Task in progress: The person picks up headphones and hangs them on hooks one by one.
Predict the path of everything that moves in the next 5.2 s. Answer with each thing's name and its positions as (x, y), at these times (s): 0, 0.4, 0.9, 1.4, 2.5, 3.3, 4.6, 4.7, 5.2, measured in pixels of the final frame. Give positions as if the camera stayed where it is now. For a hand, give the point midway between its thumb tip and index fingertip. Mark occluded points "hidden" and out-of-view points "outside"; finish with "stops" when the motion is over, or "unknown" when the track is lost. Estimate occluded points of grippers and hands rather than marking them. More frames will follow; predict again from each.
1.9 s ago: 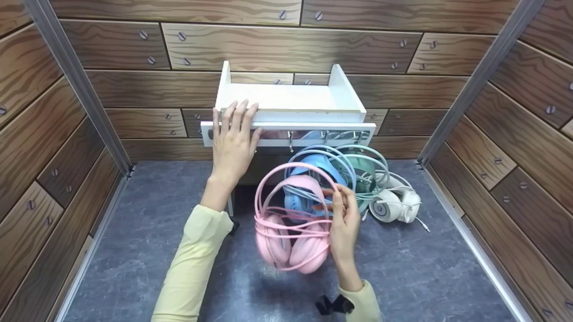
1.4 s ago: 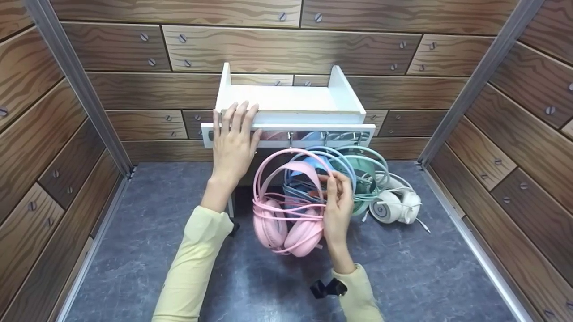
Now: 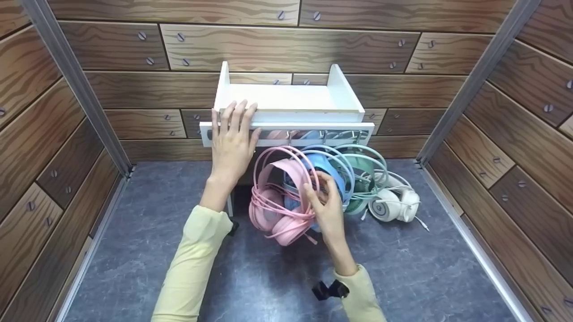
right hand: (317, 183) (316, 185) (331, 186) (351, 194) (422, 197) (416, 206) (416, 212) stops

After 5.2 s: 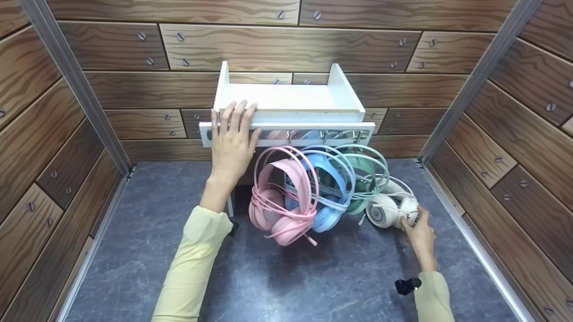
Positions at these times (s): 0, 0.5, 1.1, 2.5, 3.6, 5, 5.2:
white headphones: (392, 204) (390, 209) (388, 214) (385, 222) (380, 233) (377, 239) (377, 239)
right hand: (416, 215) (415, 219) (414, 225) (412, 236) (409, 248) (424, 236) (419, 227)

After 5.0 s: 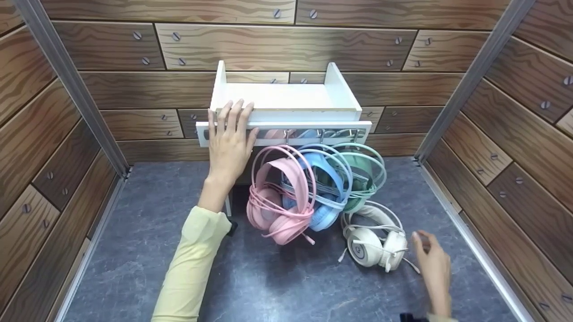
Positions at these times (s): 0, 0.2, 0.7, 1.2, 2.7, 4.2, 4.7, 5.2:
white headphones: (375, 237) (375, 237) (375, 237) (374, 239) (381, 252) (382, 258) (380, 262) (372, 268)
right hand: (421, 234) (416, 225) (408, 224) (400, 231) (419, 243) (426, 247) (425, 248) (416, 249)

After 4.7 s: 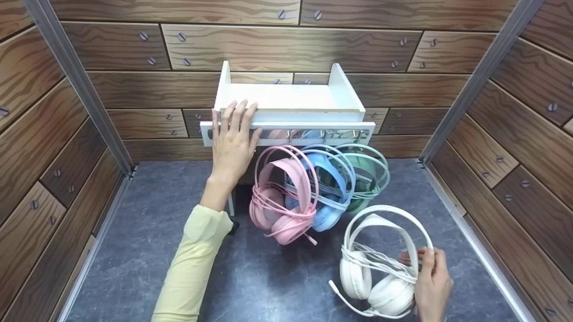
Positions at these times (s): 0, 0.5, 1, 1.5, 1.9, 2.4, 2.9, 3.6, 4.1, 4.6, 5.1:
white headphones: (382, 264) (374, 269) (353, 275) (327, 279) (307, 273) (279, 264) (260, 259) (240, 242) (234, 220) (228, 205) (226, 199)
left hand: (269, 123) (269, 123) (261, 124) (223, 129) (224, 134) stops
right hand: (428, 250) (419, 251) (399, 254) (374, 251) (355, 245) (328, 234) (304, 227) (281, 217) (273, 199) (266, 187) (261, 186)

